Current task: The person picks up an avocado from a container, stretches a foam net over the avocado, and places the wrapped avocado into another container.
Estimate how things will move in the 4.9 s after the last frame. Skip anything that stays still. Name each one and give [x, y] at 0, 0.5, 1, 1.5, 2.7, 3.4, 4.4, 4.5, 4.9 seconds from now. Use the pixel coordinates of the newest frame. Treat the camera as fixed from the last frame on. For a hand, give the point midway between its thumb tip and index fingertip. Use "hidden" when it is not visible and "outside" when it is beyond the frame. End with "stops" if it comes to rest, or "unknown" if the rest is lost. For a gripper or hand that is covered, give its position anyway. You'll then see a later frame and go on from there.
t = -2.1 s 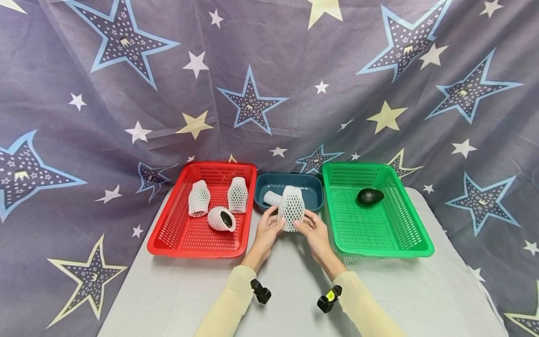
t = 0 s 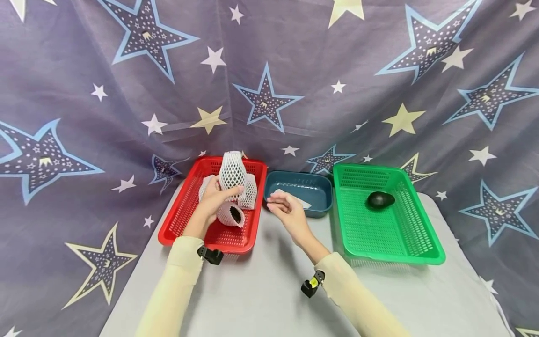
avocado wrapped in white foam net: [232, 172] [228, 188] [233, 199] [238, 210] [235, 200] [241, 209] stops
left hand: [230, 183] [221, 196] [228, 209] [235, 221] [228, 210] [227, 205] [226, 203] [231, 202] [233, 204]
right hand: [263, 201] [247, 201] [247, 207] [250, 212] stops

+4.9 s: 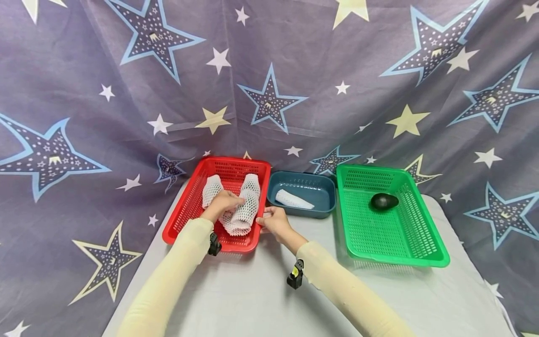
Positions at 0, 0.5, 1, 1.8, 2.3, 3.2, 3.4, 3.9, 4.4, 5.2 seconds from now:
left hand: [236, 204] [232, 200] [242, 185] [283, 185] [321, 205] [338, 220] [338, 220] stops
right hand: [253, 215] [252, 215] [255, 213] [293, 176] [332, 159] [371, 169] [374, 173] [375, 185] [375, 191] [372, 198]

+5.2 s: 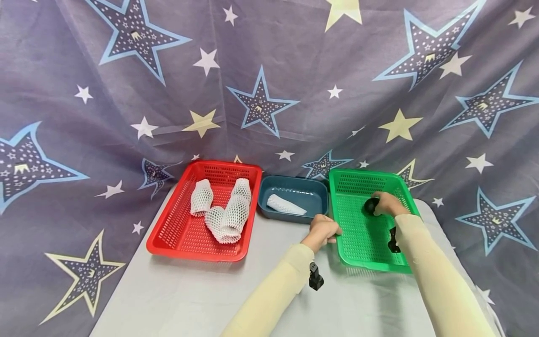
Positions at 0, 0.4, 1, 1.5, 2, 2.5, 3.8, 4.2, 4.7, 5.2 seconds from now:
dark green avocado: [373, 206] [372, 208] [369, 218] [369, 223] [368, 220] [368, 205] [321, 202] [312, 206] [306, 205] [304, 210]
left hand: [332, 231] [331, 231] [332, 230] [332, 230] [332, 230] [332, 227] [305, 192] [299, 196] [294, 197] [290, 200]
right hand: [365, 203] [366, 204] [357, 215] [356, 220] [354, 215] [353, 203] [306, 200] [298, 202] [307, 199] [305, 205]

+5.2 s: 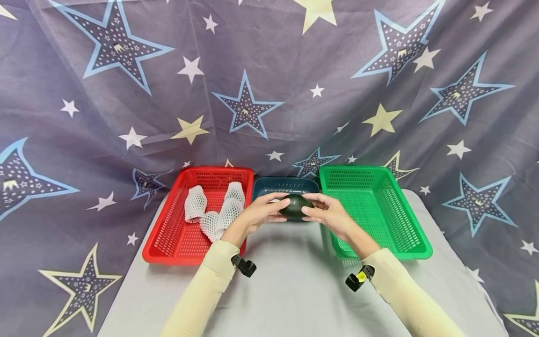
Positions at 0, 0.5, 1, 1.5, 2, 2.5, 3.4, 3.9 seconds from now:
dark green avocado: [295, 207] [292, 213] [290, 222] [287, 229] [285, 234] stops
left hand: [282, 199] [279, 207] [277, 217] [274, 227] [273, 232] stops
right hand: [296, 202] [297, 210] [292, 220] [288, 230] [286, 235] [281, 210] [286, 209] [285, 209]

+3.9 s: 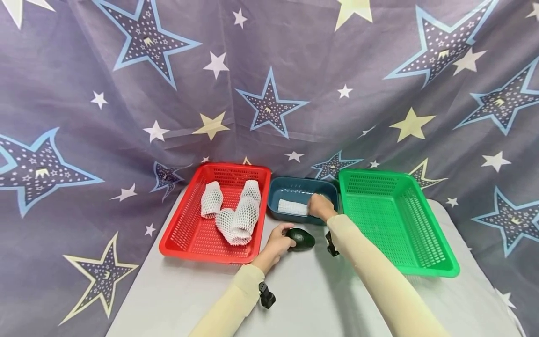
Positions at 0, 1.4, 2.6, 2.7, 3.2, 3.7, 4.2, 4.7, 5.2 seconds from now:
white foam net sleeve: [294, 209] [312, 195] [313, 192] [312, 193] [315, 211] [307, 213] [316, 209] [321, 217] [314, 217]
left hand: [287, 235] [296, 200] [298, 205] [298, 204] [300, 205] [299, 204] [299, 207] [304, 202] [298, 205]
right hand: [302, 211] [309, 205] [306, 205] [305, 207] [305, 208] [305, 209] [314, 204] stops

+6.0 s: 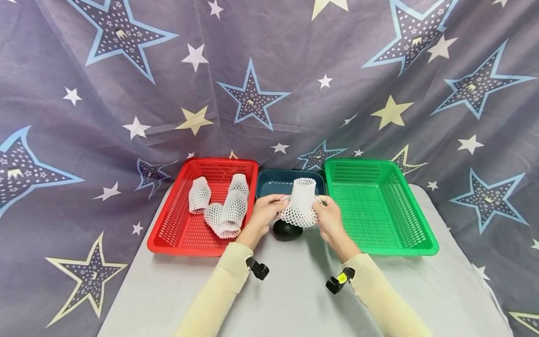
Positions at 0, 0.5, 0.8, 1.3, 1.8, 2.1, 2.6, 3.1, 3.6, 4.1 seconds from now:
white foam net sleeve: [301, 204] [300, 213] [300, 219] [300, 225] [291, 222] [289, 222] [294, 220] stops
left hand: [282, 199] [283, 205] [285, 209] [284, 214] [272, 213] [269, 213] [276, 217] stops
right hand: [306, 201] [304, 211] [304, 218] [301, 228] [292, 225] [288, 225] [298, 221] [296, 223] [298, 225] [300, 225]

